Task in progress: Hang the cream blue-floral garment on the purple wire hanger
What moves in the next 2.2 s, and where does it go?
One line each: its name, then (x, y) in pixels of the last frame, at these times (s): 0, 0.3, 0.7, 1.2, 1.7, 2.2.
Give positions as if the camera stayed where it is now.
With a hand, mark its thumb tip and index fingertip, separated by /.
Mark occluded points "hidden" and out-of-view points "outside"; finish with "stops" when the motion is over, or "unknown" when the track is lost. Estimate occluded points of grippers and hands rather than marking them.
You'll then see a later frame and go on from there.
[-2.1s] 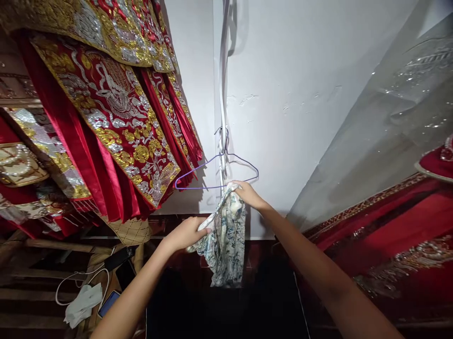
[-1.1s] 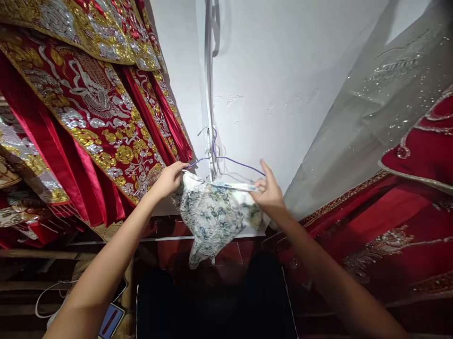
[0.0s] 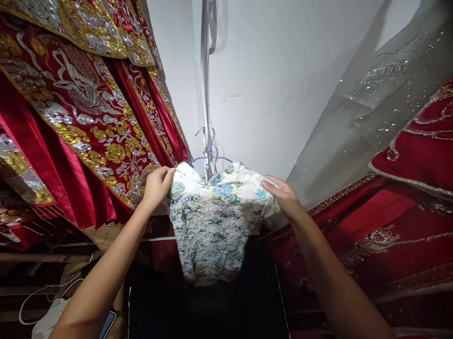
cream blue-floral garment: (214, 221) (233, 210) (189, 274) (198, 223) (206, 205) (211, 206)
purple wire hanger: (211, 165) (227, 150) (194, 214) (194, 165) (192, 159) (206, 167)
left hand: (174, 172)/(174, 177) (187, 166)/(190, 160) (200, 217)/(201, 229) (166, 174)/(163, 167) (188, 195)/(186, 201) (193, 213)/(194, 220)
right hand: (265, 177)/(257, 181) (288, 183)/(284, 176) (228, 231)/(219, 216) (233, 169)/(232, 175) (231, 155)/(231, 161) (258, 195)/(265, 188)

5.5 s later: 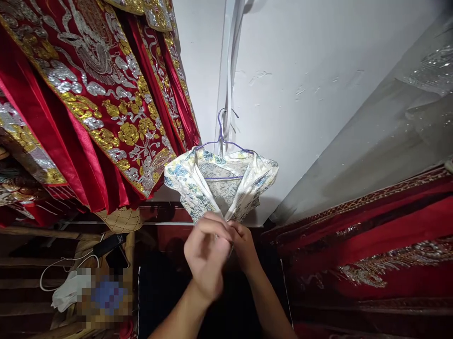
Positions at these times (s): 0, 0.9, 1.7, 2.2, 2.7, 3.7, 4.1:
cream blue-floral garment: hidden (221, 198) (228, 193) (232, 194) (240, 232) (213, 218) (223, 210)

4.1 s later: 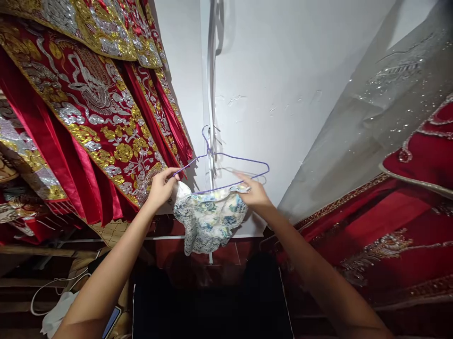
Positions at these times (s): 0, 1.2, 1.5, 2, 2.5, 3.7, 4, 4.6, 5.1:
cream blue-floral garment: (211, 217) (217, 218) (223, 199) (216, 272) (205, 208) (198, 215) stops
purple wire hanger: (216, 169) (209, 162) (191, 152) (203, 211) (236, 161) (211, 166) stops
left hand: (176, 178)/(182, 170) (168, 171)/(171, 171) (185, 168)/(185, 158) (219, 207)/(221, 208) unknown
right hand: (235, 192)/(234, 172) (271, 173)/(259, 172) (266, 159)/(252, 158) (210, 221)/(208, 193) (240, 186)/(253, 165) (205, 231)/(206, 240) (216, 228)/(218, 237) (206, 237)/(207, 240) (213, 232)/(215, 242)

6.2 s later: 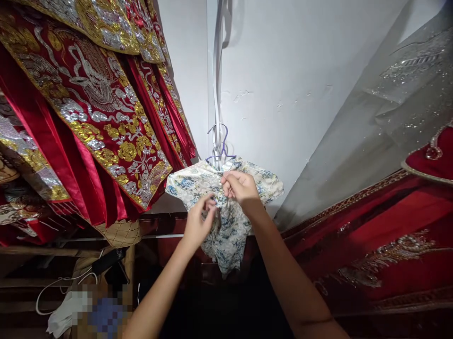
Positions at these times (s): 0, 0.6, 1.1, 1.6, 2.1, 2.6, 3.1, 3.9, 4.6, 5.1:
cream blue-floral garment: (225, 207) (211, 197) (232, 212) (212, 244) (210, 233) (224, 222) (218, 223) (238, 222) (235, 213) (204, 242)
purple wire hanger: (222, 162) (222, 162) (222, 162) (222, 162) (222, 162) (240, 170) (238, 172) (225, 163) (237, 153) (199, 215)
left hand: (215, 209)/(215, 196) (163, 175)/(169, 176) (197, 209)/(199, 210) (206, 209)/(208, 206) (194, 232)/(195, 237) (185, 196)/(176, 199) (183, 183)/(184, 184) (192, 170)/(191, 162) (204, 165)/(207, 158) (192, 207)/(189, 217)
right hand: (223, 174)/(221, 185) (222, 202)/(222, 213) (228, 223)/(234, 237) (214, 222)/(211, 222) (223, 186)/(222, 189) (248, 195)/(249, 200) (242, 203)/(236, 202) unknown

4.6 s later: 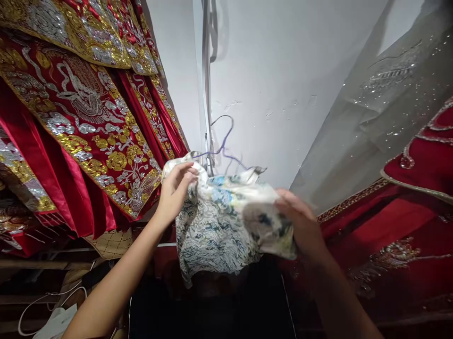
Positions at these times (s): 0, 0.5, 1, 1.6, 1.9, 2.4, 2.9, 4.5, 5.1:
cream blue-floral garment: (223, 221) (192, 252) (209, 223) (216, 215) (223, 215) (201, 211) (200, 217) (198, 212) (220, 256)
purple wire hanger: (222, 162) (184, 224) (191, 166) (203, 176) (198, 175) stops
left hand: (192, 173)/(195, 166) (179, 217)/(178, 226) (182, 199)/(167, 188) (203, 206)/(193, 204) (196, 213)/(191, 215) (198, 235)/(196, 230) (206, 241)/(202, 232) (143, 197)/(148, 203) (214, 219)/(217, 220)
right hand: (269, 201)/(260, 198) (233, 219)/(230, 210) (254, 163)/(248, 168) (267, 192)/(259, 195) (263, 200)/(272, 194) (205, 230)/(205, 240) (209, 242)/(209, 250) (211, 223)/(214, 234) (214, 226)/(205, 229)

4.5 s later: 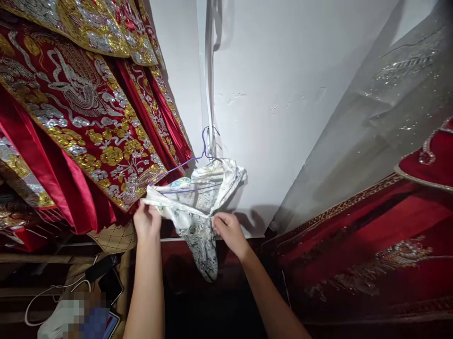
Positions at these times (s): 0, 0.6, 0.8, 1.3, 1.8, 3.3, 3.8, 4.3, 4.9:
cream blue-floral garment: (200, 209) (222, 254) (213, 258) (210, 239) (209, 225) (208, 223) (222, 223) (215, 219) (191, 258)
purple wire hanger: (200, 171) (200, 171) (200, 171) (200, 171) (229, 177) (204, 166) (208, 167) (192, 169) (194, 229)
left hand: (145, 194)/(149, 199) (217, 216)/(219, 217) (210, 231)/(216, 234) (181, 232)/(181, 235) (187, 185)/(193, 175) (171, 170)/(176, 163) (174, 176)/(178, 173) (178, 164)/(187, 166) (187, 218)/(194, 216)
right hand: (214, 220)/(216, 231) (217, 223)/(207, 226) (215, 229)/(215, 229) (232, 192)/(224, 188) (242, 212)/(231, 205) unknown

